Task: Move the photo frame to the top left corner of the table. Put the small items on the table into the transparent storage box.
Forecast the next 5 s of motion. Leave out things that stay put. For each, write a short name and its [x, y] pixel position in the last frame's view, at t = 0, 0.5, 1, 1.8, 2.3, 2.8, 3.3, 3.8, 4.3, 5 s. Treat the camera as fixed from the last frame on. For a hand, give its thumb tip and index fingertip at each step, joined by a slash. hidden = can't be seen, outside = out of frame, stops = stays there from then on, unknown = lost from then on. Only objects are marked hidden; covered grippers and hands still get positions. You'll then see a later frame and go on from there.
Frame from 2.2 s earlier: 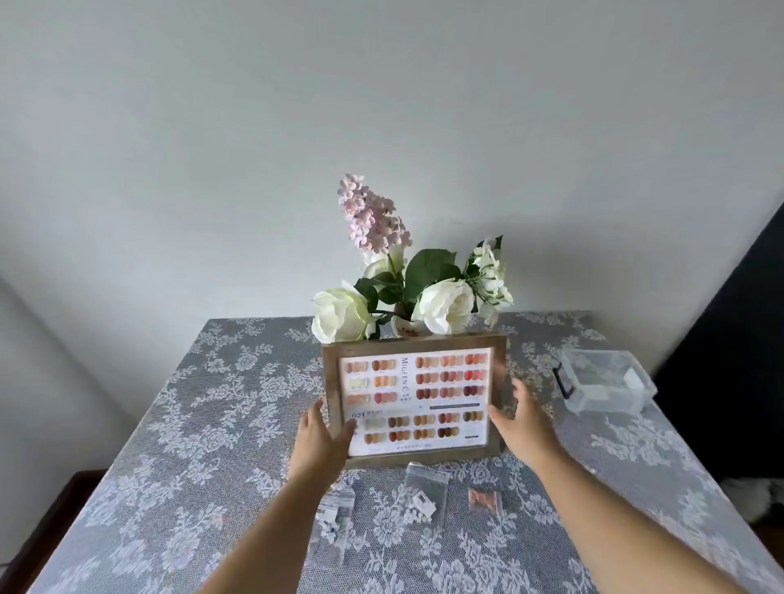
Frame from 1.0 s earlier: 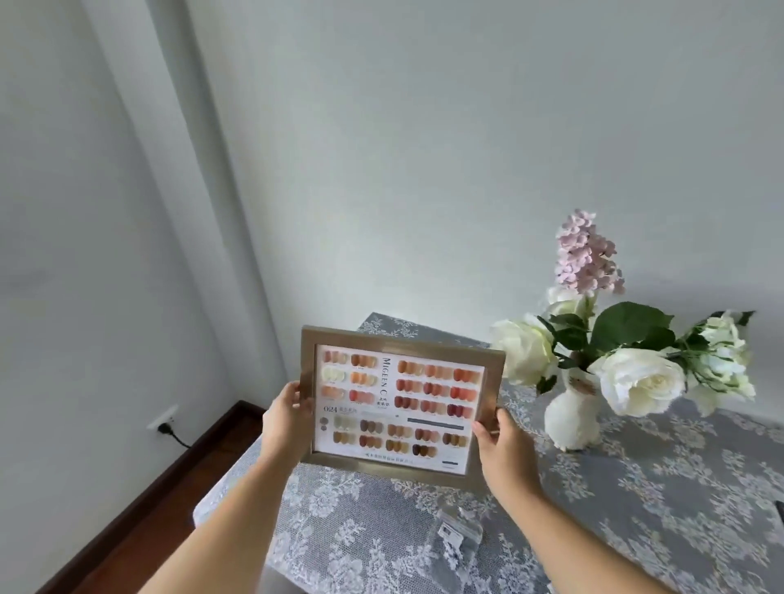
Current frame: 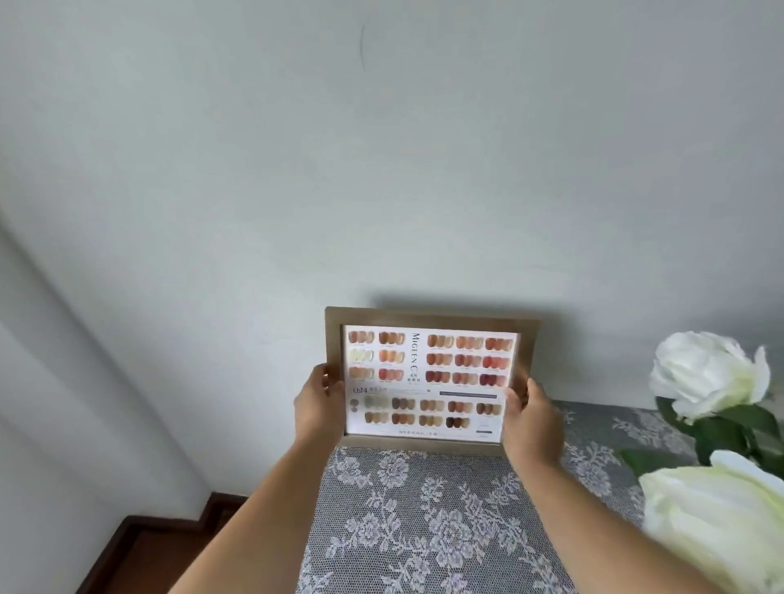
gold photo frame with nail color chart: [428, 382] [423, 385] [418, 381] [404, 366] stops
left hand: [333, 384]/[337, 370] [343, 388]/[333, 376] [371, 438]/[339, 404] outside outside outside outside outside outside outside
right hand: [513, 387]/[521, 382] [504, 396]/[518, 385] [489, 459]/[526, 412] outside outside outside outside outside outside outside

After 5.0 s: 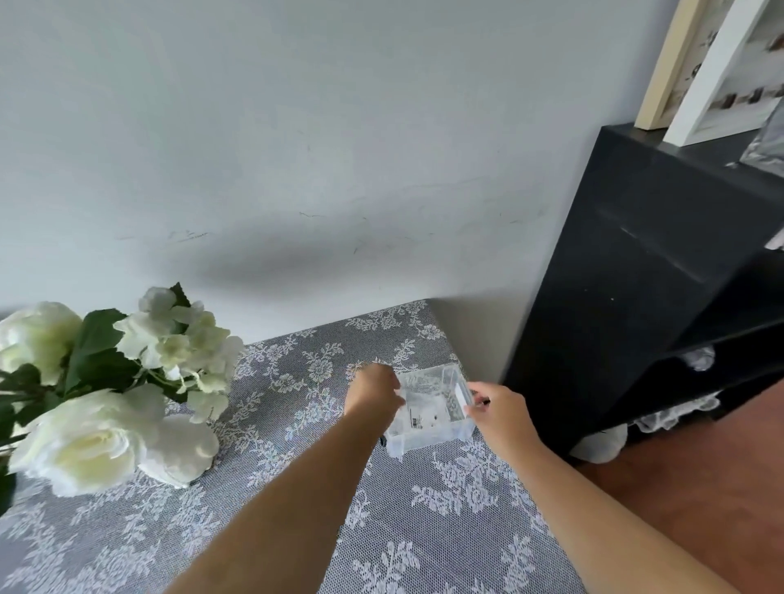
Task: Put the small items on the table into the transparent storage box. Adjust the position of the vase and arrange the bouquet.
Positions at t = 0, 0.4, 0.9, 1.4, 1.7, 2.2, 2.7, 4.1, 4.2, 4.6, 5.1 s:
tiny bag of orange items: outside outside outside outside outside [310, 491] [401, 408] [399, 425] stops
left hand: [397, 398]/[394, 389] [371, 420]/[377, 411] outside/[251, 568] outside outside [308, 494]/[306, 497] [397, 403]/[398, 401] [382, 432]/[371, 430] [372, 431]/[360, 427] [241, 513]/[233, 503] [150, 517]/[119, 469]
right hand: [469, 406]/[465, 378] [471, 404]/[468, 380] [403, 432]/[405, 418] [405, 439]/[403, 428] [406, 439]/[404, 430] [411, 438]/[405, 422] [445, 426]/[437, 422] [442, 429]/[433, 420] [437, 428]/[431, 415] [304, 476]/[301, 462] [169, 503]/[197, 454]

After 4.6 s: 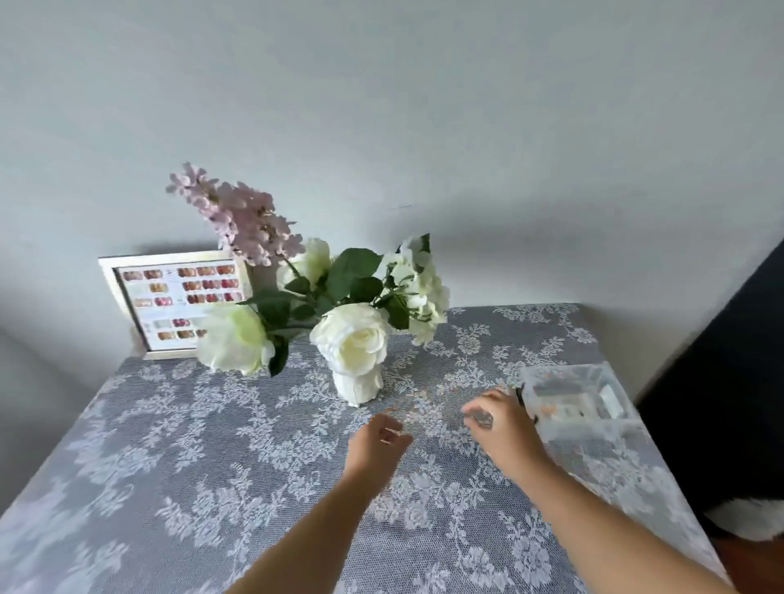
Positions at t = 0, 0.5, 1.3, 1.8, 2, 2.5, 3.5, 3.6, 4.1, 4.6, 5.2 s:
white ceramic vase: [358, 383] [358, 383] [353, 367] [354, 337] [356, 327] [360, 320] [351, 325] stops
bouquet of white and pink flowers: [325, 288] [325, 288] [325, 277] [326, 247] [332, 239] [343, 241] [329, 249] [329, 249] [328, 244] [328, 244] [332, 237]
left hand: [410, 436]/[401, 427] [340, 417]/[318, 376] [348, 393]/[333, 355] [353, 362]/[336, 330] [355, 350]/[338, 318] [359, 342]/[343, 312] [322, 367]/[303, 343] [306, 359]/[287, 339] [273, 301]/[232, 264] [290, 276]/[264, 240] [300, 269]/[281, 239]
right hand: [466, 423]/[464, 411] [354, 411]/[374, 382] [349, 396]/[369, 364] [354, 364]/[371, 325] [354, 353]/[370, 316] [357, 344]/[374, 315] [371, 354]/[388, 320] [374, 339]/[387, 317] [375, 239]/[420, 215] [358, 237]/[383, 218] [356, 235]/[384, 206]

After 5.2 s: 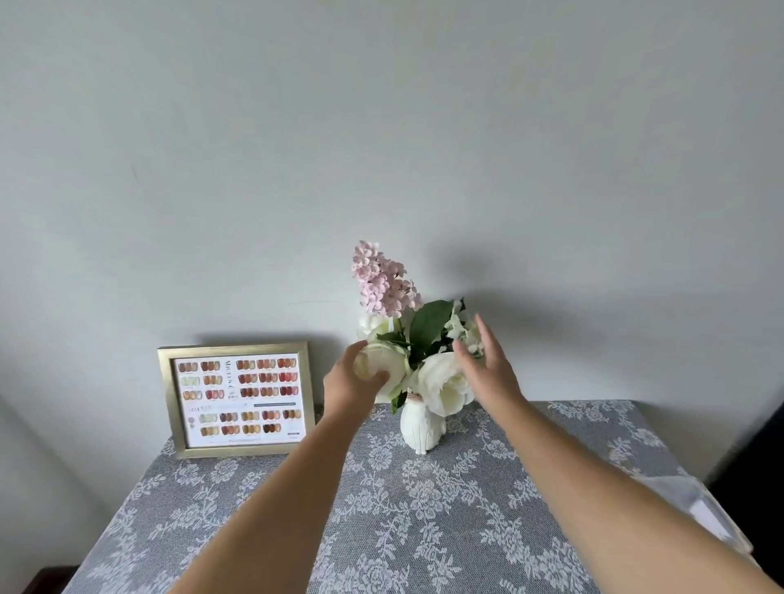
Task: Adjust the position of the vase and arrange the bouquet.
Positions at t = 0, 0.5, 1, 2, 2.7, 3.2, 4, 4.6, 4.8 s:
left hand: [388, 372]/[367, 339] [390, 372]/[371, 341] [390, 361]/[376, 335] [388, 343]/[383, 339] [388, 378]/[355, 345] [391, 362]/[372, 335] [368, 275]/[357, 253] [410, 265]/[390, 275] [415, 272]/[395, 282]
right hand: [451, 341]/[473, 312] [435, 403]/[444, 361] [442, 363]/[432, 326] [440, 343]/[456, 313] [431, 396]/[485, 333] [421, 363]/[456, 308] [392, 325]/[399, 321] [423, 307]/[437, 306] [425, 316]/[439, 312]

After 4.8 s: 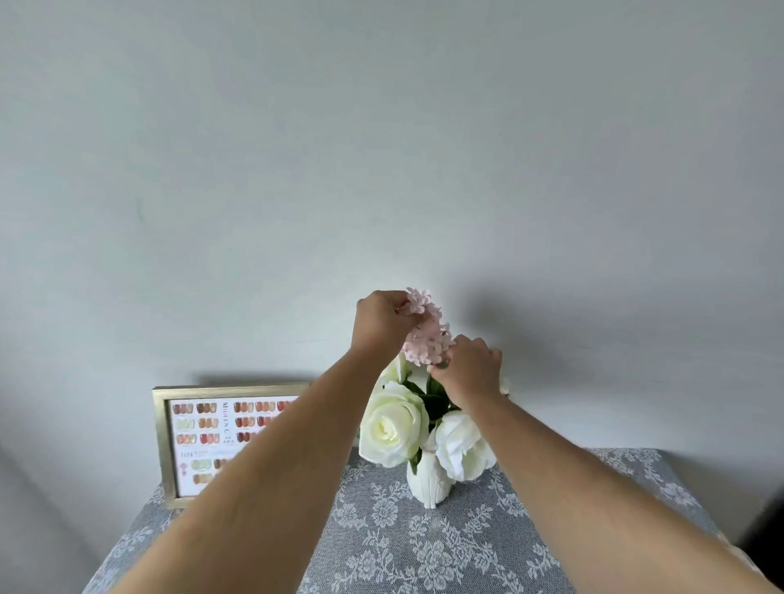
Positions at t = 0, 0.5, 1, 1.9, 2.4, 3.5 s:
left hand: [425, 315]/[403, 326] [427, 312]/[418, 304] [423, 315]/[416, 314] [395, 363]/[390, 348] [400, 419]/[372, 387] [397, 416]/[378, 388]
right hand: [434, 360]/[450, 354] [430, 361]/[445, 347] [432, 361]/[445, 347] [471, 367]/[473, 351] [484, 419]/[521, 397] [478, 396]/[492, 363]

